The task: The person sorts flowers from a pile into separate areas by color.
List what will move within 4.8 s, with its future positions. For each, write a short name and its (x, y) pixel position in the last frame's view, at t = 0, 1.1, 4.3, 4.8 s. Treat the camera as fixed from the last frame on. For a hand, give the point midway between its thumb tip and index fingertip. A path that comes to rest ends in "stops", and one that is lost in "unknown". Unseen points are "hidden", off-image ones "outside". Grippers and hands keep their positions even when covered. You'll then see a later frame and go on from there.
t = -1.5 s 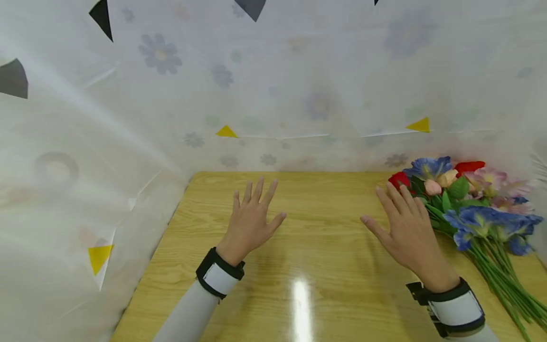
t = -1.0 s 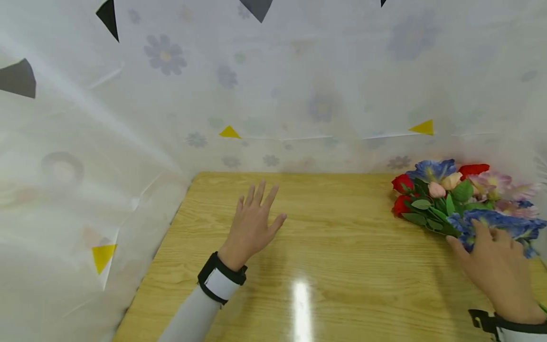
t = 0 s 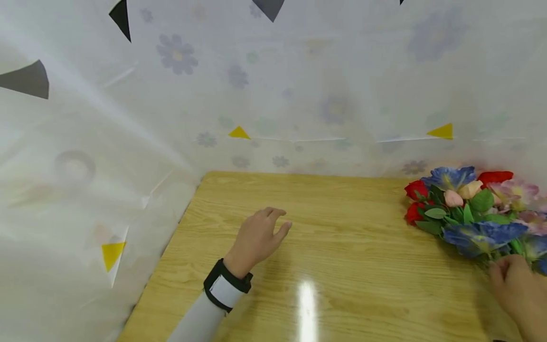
blue iris flower: (485, 241) (385, 209) (199, 208) (200, 209)
pink tulip: (468, 216) (468, 216) (468, 216) (481, 226)
left hand: (292, 219) (373, 272) (185, 245) (196, 237)
right hand: (502, 267) (374, 226) (527, 287) (535, 283)

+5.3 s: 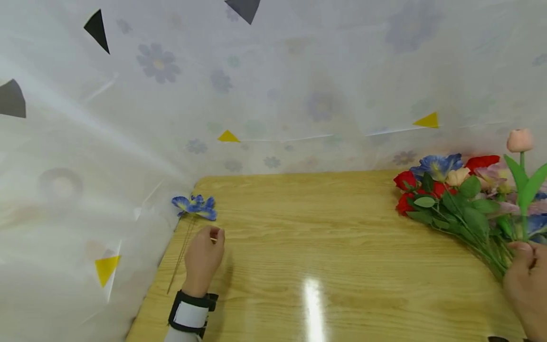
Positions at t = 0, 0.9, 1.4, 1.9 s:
pink tulip: (523, 195) (335, 202) (328, 208) (300, 196)
left hand: (226, 233) (352, 245) (349, 247) (324, 231)
right hand: (518, 245) (357, 261) (349, 264) (354, 269)

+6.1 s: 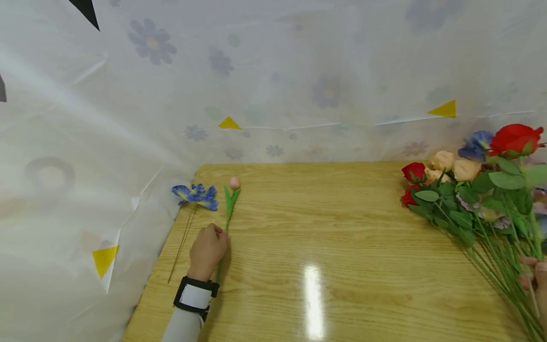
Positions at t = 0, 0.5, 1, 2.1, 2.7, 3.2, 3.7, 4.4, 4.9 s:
red rose: (525, 190) (526, 182) (527, 173) (349, 188) (320, 187) (272, 183) (259, 198) (261, 210) (263, 210)
left hand: (227, 234) (237, 227) (268, 226) (366, 245) (342, 233) (289, 220) (267, 228) (265, 238) (265, 239)

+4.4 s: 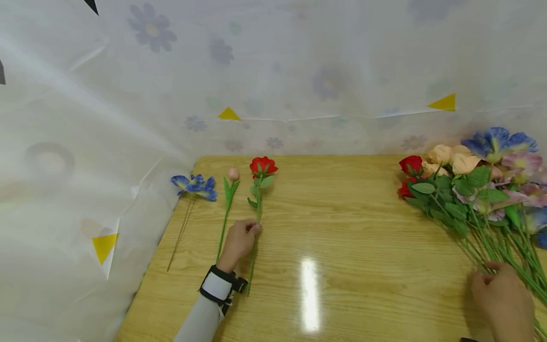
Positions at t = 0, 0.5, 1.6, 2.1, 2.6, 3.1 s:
blue iris flower: (497, 152) hidden (455, 116) (371, 128) (333, 139) (323, 139)
left hand: (263, 227) (263, 229) (276, 219) (356, 239) (377, 249) (366, 245)

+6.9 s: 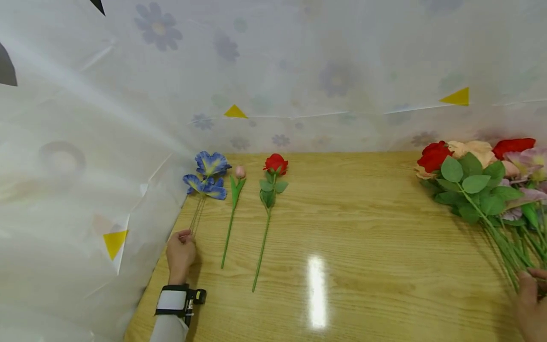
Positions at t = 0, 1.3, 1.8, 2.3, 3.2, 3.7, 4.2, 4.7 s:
red rose: hidden (480, 181) (454, 180) (401, 181) (335, 176) (321, 180) (318, 178) (300, 164)
left hand: (192, 235) (211, 215) (237, 210) (277, 214) (338, 233) (354, 240) (347, 240) (319, 224)

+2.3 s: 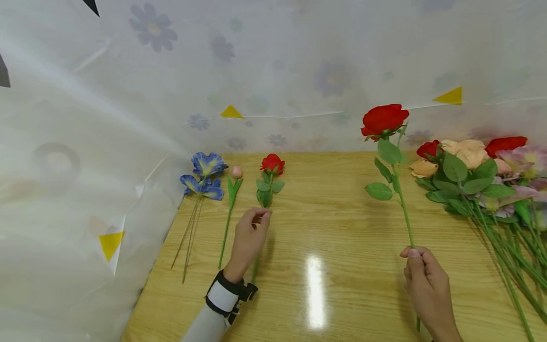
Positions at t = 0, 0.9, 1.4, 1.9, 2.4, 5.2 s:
red rose: (395, 179) (328, 175) (314, 178) (311, 177) (294, 163) (276, 181)
left hand: (273, 213) (334, 231) (350, 238) (343, 238) (315, 222) (268, 210)
right hand: (411, 254) (357, 252) (347, 257) (339, 260) (360, 258) unknown

